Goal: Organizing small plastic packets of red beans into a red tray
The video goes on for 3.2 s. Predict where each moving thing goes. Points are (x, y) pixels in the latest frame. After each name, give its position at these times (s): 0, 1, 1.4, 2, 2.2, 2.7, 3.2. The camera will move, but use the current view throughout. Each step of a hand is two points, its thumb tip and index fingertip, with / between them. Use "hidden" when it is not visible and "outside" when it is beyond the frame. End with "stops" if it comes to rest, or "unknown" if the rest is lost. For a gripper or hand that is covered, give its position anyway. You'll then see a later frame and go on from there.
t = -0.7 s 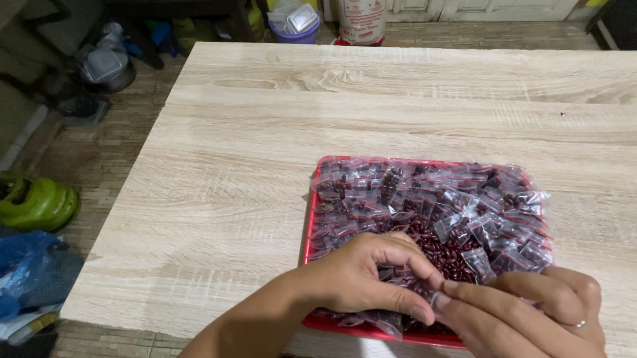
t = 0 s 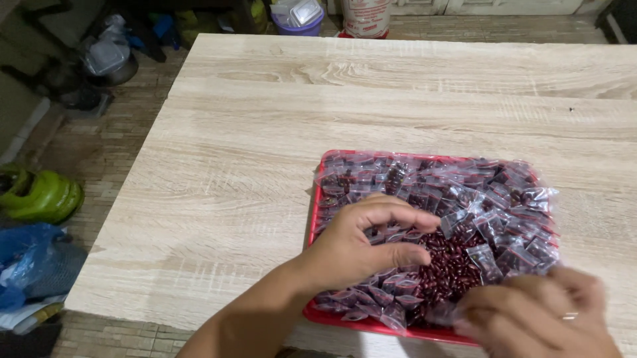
small plastic packet of red beans: (485, 262) (485, 262) (485, 262) (468, 271) (458, 298) (445, 288) (429, 288)
left hand: (427, 260)/(433, 225) (424, 244)/(429, 222) (428, 249)/(436, 231) (438, 269)/(460, 256) (448, 287)/(467, 289) (432, 305)/(453, 263) (429, 313)/(443, 275)
right hand: (468, 326)/(457, 314) (466, 253)/(443, 223) (485, 239)/(482, 228) (491, 253)/(487, 240) (458, 264)/(450, 250) (458, 284)/(442, 280) (445, 303)/(442, 286)

